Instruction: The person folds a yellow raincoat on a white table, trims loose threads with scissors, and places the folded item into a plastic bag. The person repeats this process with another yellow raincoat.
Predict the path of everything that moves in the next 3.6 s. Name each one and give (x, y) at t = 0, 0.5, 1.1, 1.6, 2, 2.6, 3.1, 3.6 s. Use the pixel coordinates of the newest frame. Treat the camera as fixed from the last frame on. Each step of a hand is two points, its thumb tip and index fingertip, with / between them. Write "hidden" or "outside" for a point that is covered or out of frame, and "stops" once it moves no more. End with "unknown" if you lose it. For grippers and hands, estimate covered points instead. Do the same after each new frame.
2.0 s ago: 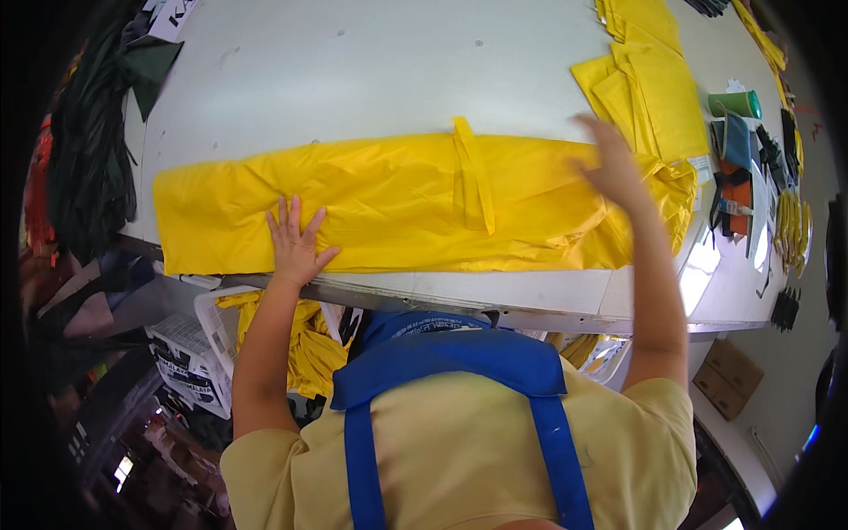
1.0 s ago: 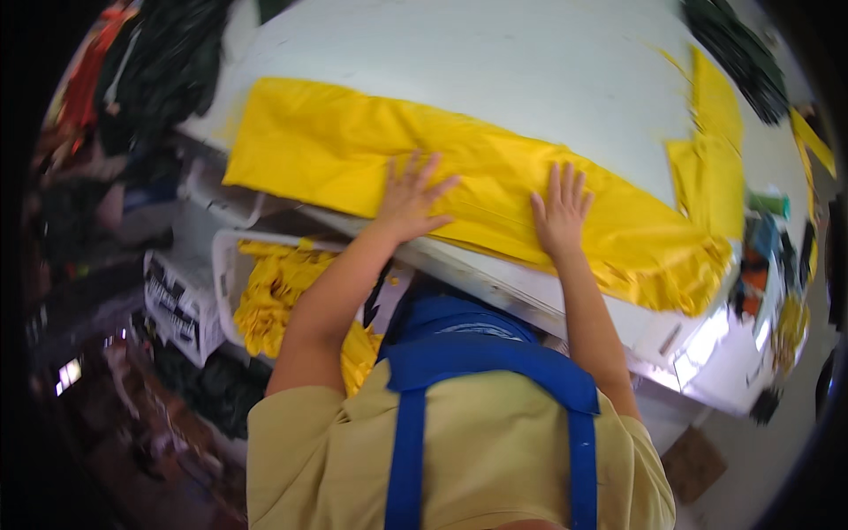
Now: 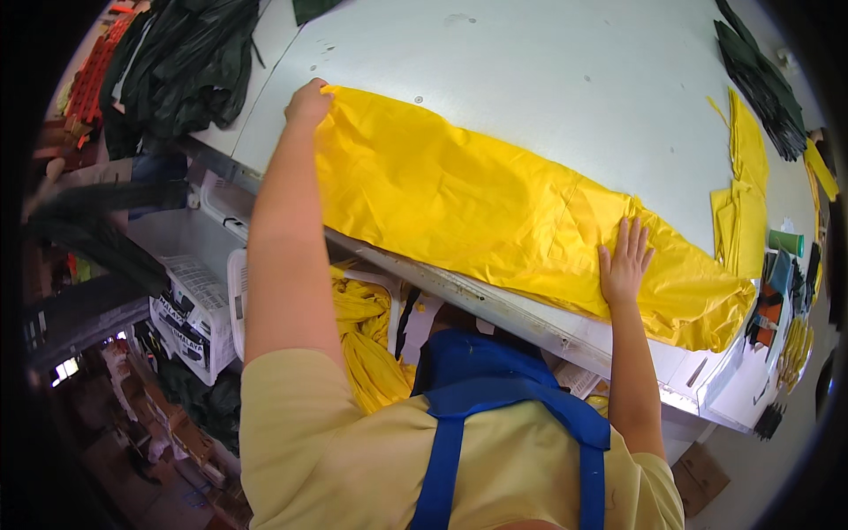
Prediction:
yellow raincoat: (517, 223) (503, 205) (524, 239) (751, 294) (697, 301) (674, 289) (677, 293) (662, 282)
left hand: (330, 94)/(325, 84) (289, 171)/(256, 165) (64, 177)/(91, 85) (780, 362)/(782, 350) (627, 339)/(672, 314) (588, 332)/(610, 291) (641, 207)/(649, 176) (643, 281)/(657, 243)
right hand: (604, 246)/(626, 221) (601, 241)/(624, 216) (547, 266)/(588, 240) (665, 312)/(662, 285) (716, 346)/(713, 352) (740, 307)/(732, 311) (734, 317)/(743, 316) (705, 283)/(720, 270)

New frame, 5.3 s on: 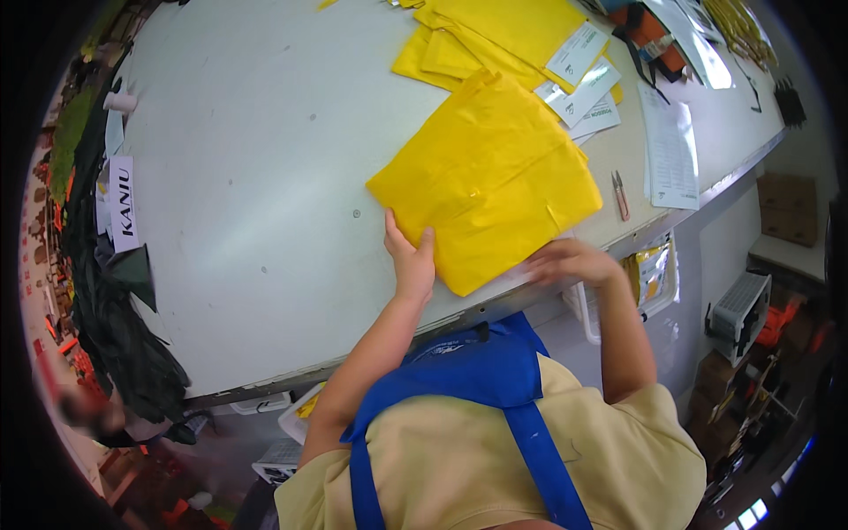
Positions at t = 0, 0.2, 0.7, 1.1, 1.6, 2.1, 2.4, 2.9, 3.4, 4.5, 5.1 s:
yellow raincoat: (486, 183) (485, 178) (470, 175) (436, 228) (406, 212) (413, 225) (417, 236) (462, 215) (557, 220) (467, 224) (468, 227)
stack of yellow packaging bags: (504, 42) (504, 42) (504, 42) (504, 42) (504, 42) (504, 42) (504, 42) (504, 42) (513, 50) (300, 216) (257, 307)
left hand: (426, 229)/(390, 210) (428, 230)/(391, 210) (411, 224)/(383, 205) (326, 296)/(384, 258) (409, 270)/(385, 251) (409, 269)/(401, 253) (423, 275)/(412, 260) (480, 274)/(478, 253) (510, 93)/(505, 97) (354, 248)/(353, 228) (348, 253)/(353, 232)
right hand: (529, 260)/(519, 245) (593, 190)/(585, 160) (540, 130)/(548, 119) (527, 229)/(523, 228) (484, 250)/(496, 223) (432, 183)/(437, 184) (455, 216)/(450, 190) (475, 283)/(499, 223) (553, 259)/(576, 224) (493, 263)/(502, 211) (498, 268)/(495, 215)

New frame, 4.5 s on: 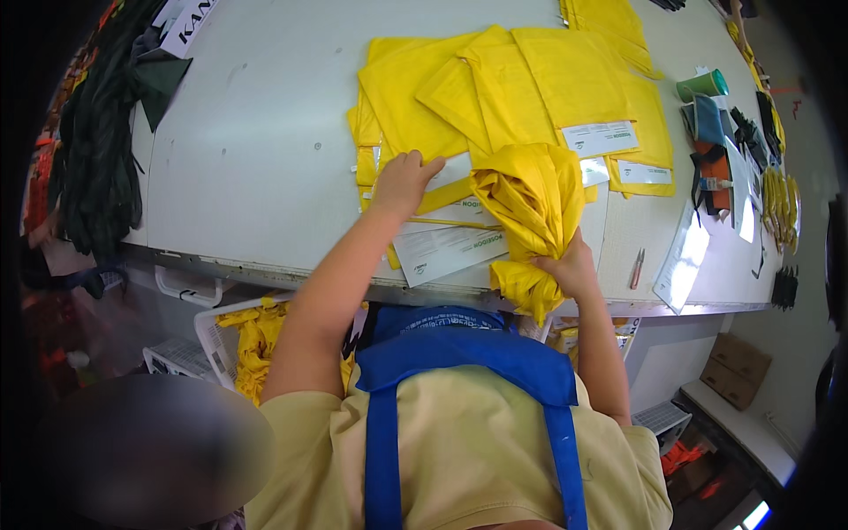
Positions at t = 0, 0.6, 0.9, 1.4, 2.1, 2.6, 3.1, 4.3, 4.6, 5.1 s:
yellow raincoat: (533, 219) (539, 220) (431, 261) (469, 244) (472, 278) (470, 244) (476, 253) (489, 245) (492, 235) (491, 235)
yellow printed packaging bag: (417, 119) (406, 132) (377, 135) (385, 145) (357, 175) (470, 123) (480, 126) (508, 133) stops
stack of yellow packaging bags: (510, 113) (493, 141) stops
left hand: (421, 182)/(432, 164) (413, 182)/(429, 168) (380, 196)/(396, 178) (434, 257)/(453, 238) (478, 202)/(475, 195) (427, 249)/(404, 180) (434, 257)/(459, 236) (440, 247)/(447, 212) (441, 222)/(438, 192) (460, 260)/(465, 239)
right hand: (539, 260)/(563, 225) (547, 265)/(564, 224) (480, 289)/(472, 234) (466, 259)/(490, 205) (465, 265)/(457, 222) (481, 229)/(508, 187) (486, 230)/(515, 192) (509, 209)/(514, 178) (519, 205)/(518, 179) (517, 201)/(520, 178)

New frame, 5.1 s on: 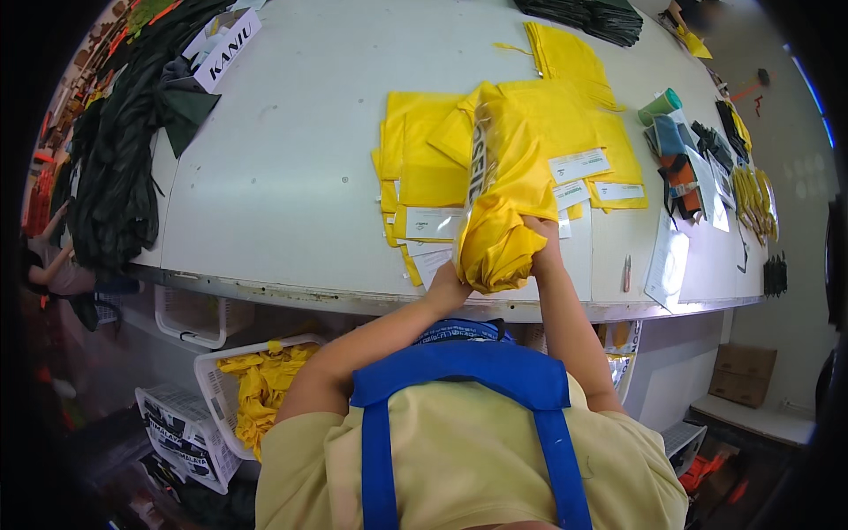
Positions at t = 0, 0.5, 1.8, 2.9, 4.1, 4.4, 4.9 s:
yellow raincoat: (501, 244) (491, 271) hidden (445, 277) (473, 262) (476, 269) (477, 275)
yellow printed packaging bag: (506, 156) (491, 188) (464, 199) (457, 202) (520, 280) (526, 276) (531, 281)
left hand: (473, 277)/(476, 259) (477, 244)/(495, 246) (466, 275)/(467, 253) (424, 270)/(435, 254) (459, 246)/(461, 240) (465, 252)/(462, 246) (472, 254)/(483, 253)
right hand: (520, 211)/(519, 196) (495, 225)/(505, 199) unknown

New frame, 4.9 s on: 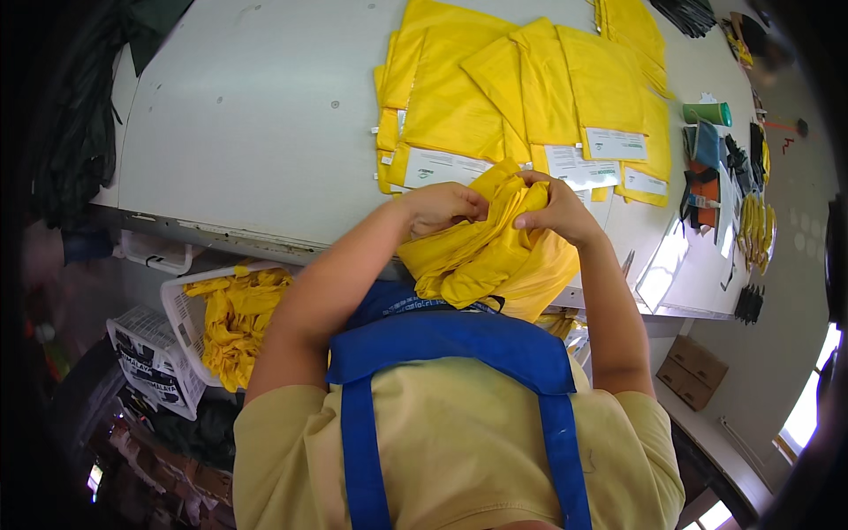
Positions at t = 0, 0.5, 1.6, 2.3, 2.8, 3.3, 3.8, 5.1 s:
yellow raincoat: (481, 249) (489, 242) (484, 254) (497, 200) (501, 200) (493, 201) stops
yellow printed packaging bag: (541, 272) (544, 272) (533, 265) (549, 241) (560, 243) (550, 234) (545, 229) (533, 230)
left hand: (479, 221)/(492, 221) (469, 218)/(469, 213) (489, 203)/(488, 195) (461, 207)/(470, 204) (463, 222)/(463, 212) (455, 232)/(450, 211) (452, 233)/(447, 217) (446, 244)/(443, 218)
right hand: (515, 224)/(513, 183) (528, 212)/(528, 184) (511, 178)/(529, 169) (447, 279)/(459, 228) (498, 226)/(509, 209) (471, 240)/(471, 223) (470, 251)/(472, 216) (449, 257)/(451, 247)

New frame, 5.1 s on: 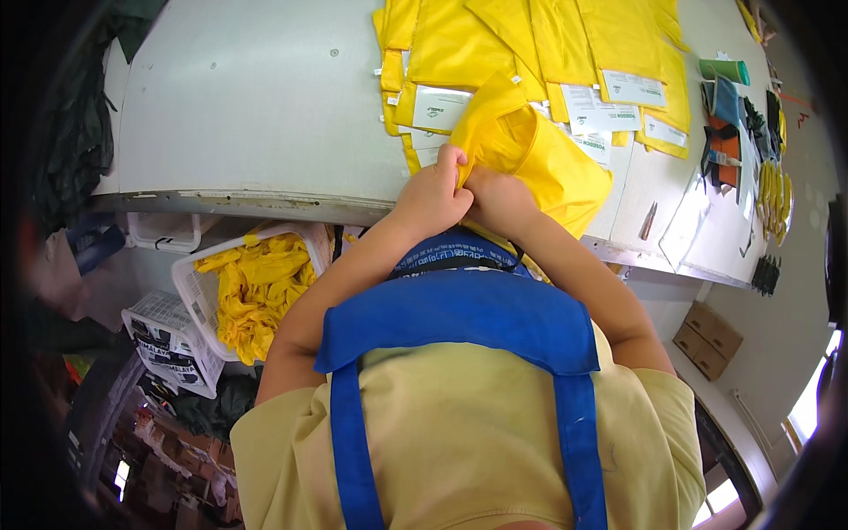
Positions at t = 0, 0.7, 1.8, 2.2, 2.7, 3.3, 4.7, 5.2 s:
yellow raincoat: (504, 143) (513, 115) (506, 116) (513, 115) (504, 125) (517, 120) hidden hidden
yellow printed packaging bag: (554, 172) (546, 167) (545, 169) (540, 170) (535, 171) (537, 158) (604, 342) (626, 288)
left hand: (461, 188)/(457, 161) (483, 148)/(481, 132) (463, 157)/(458, 150) (489, 153)/(484, 147) (483, 146)/(479, 139) (470, 195)/(461, 188) (574, 332)/(604, 309) (527, 240)/(535, 222)
right hand: (465, 203)/(467, 193) (456, 174)/(473, 118) (470, 205)/(486, 148) (472, 188)/(487, 135) (467, 229)/(464, 221) (484, 182)/(490, 176) (610, 390)/(624, 376) (626, 336)/(620, 340)

